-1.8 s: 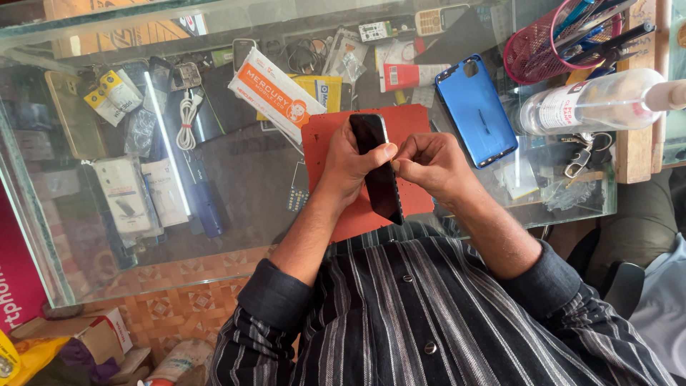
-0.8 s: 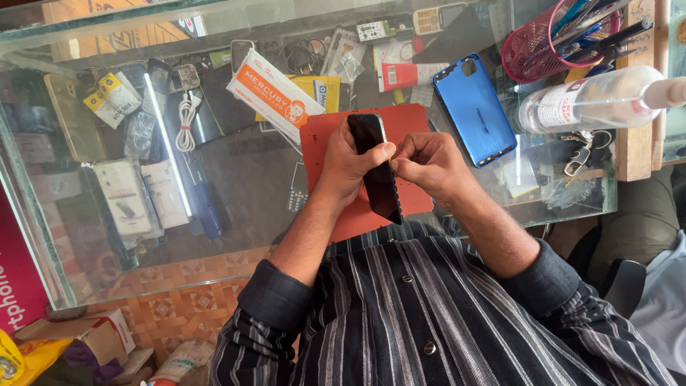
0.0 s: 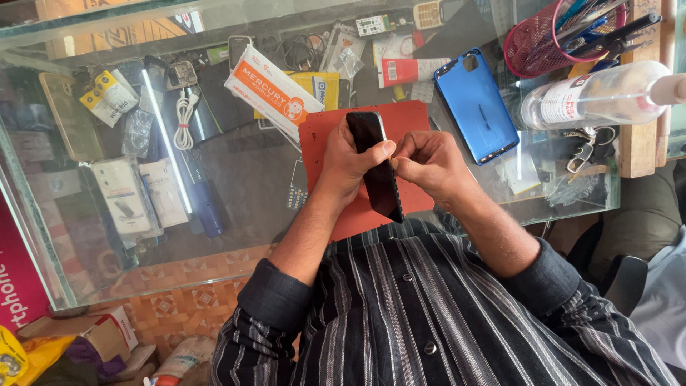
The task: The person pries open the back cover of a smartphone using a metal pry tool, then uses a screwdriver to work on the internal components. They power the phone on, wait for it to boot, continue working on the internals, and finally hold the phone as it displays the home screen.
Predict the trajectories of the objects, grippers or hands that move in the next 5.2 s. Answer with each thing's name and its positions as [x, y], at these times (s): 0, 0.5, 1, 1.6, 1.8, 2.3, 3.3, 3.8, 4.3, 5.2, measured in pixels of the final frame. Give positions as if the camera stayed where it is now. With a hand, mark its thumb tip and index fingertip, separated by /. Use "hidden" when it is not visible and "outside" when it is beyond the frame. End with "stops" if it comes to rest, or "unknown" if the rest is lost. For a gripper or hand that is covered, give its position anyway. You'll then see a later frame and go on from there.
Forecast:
black POCO smartphone: [374, 166] [374, 166] [376, 164] [362, 189] [361, 192] [361, 195] [367, 191] [369, 192] [369, 162] [350, 134]
left hand: [390, 145]/[374, 127] [390, 143]/[374, 128] [375, 150]/[357, 127] [346, 215]/[323, 148] [346, 224]/[321, 155] [345, 224]/[329, 165] [347, 222]/[334, 166] [350, 222]/[335, 168] [349, 183]/[336, 166] [326, 119]/[327, 113]
right hand: [393, 163]/[402, 167] [394, 164]/[400, 167] [488, 144]/[494, 140] outside outside outside outside unknown

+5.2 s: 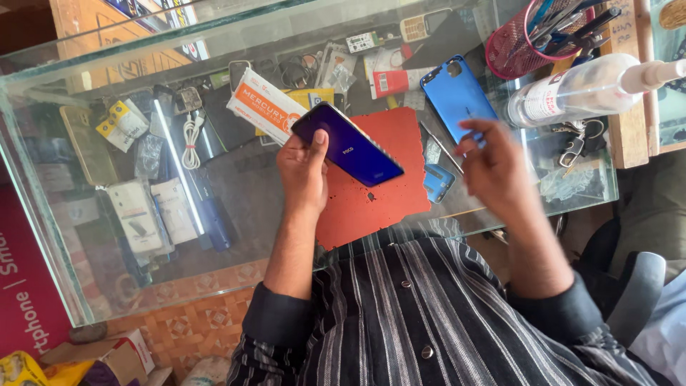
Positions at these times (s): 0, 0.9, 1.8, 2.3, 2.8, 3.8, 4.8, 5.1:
black POCO smartphone: [347, 145] [374, 149] [374, 154] [374, 155] [375, 157] [375, 158] [381, 158] [381, 158]
small blue screwdriver: [475, 138] [435, 142] [451, 135] stops
left hand: [323, 132]/[324, 126] [369, 141]/[369, 132] [344, 132]/[350, 152] [349, 135]/[357, 148] [353, 137]/[367, 142] [325, 135]/[371, 131] [329, 133]/[373, 126] [332, 133]/[373, 127]
right hand: [467, 144]/[464, 128] [432, 144]/[438, 135] [407, 150]/[404, 147] [405, 155]/[403, 142] [400, 160]/[403, 134] [423, 151]/[410, 129] [411, 154]/[404, 141] [411, 154]/[404, 140]

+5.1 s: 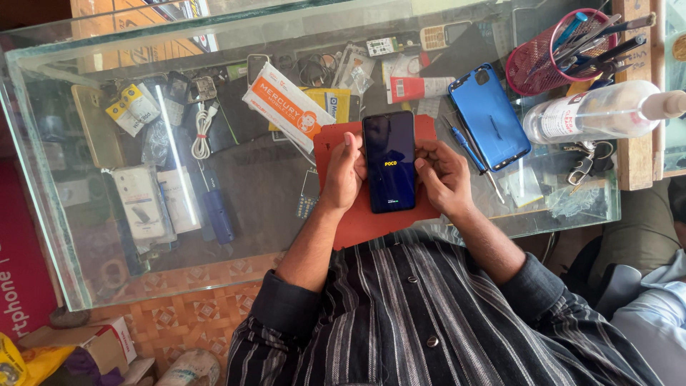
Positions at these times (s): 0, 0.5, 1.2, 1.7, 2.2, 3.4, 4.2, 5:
black POCO smartphone: [390, 162] [389, 161] [390, 164] [390, 167] [391, 169] [376, 144] [364, 94] [361, 100]
left hand: [345, 134]/[385, 131] [354, 135]/[384, 135] [358, 139]/[374, 150] [358, 140]/[378, 153] [362, 142]/[376, 159] [346, 116]/[364, 116] [339, 76]/[350, 80] [335, 89]/[343, 67]
right hand: [419, 161]/[413, 146] [421, 163]/[412, 146] [419, 153]/[415, 155] [424, 143]/[414, 158] [421, 148]/[416, 154] [406, 120]/[401, 123] [395, 63]/[394, 73] [388, 78]/[384, 75]

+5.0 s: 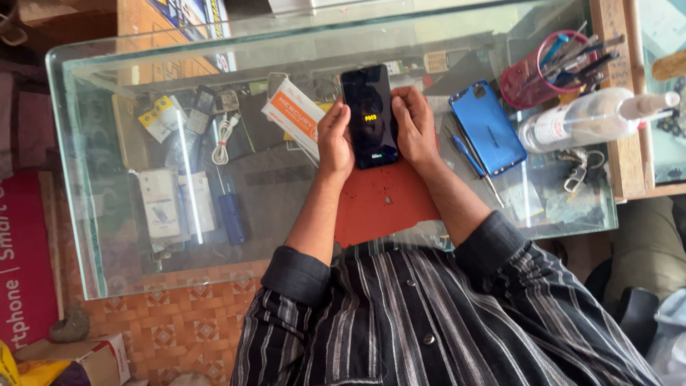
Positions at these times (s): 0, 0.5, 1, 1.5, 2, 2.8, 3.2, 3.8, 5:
left hand: [346, 106]/[354, 87] [349, 109]/[359, 92] [349, 111]/[355, 89] [348, 112]/[356, 90] [348, 111]/[359, 92] [344, 107]/[358, 117] [357, 110]/[365, 101] stops

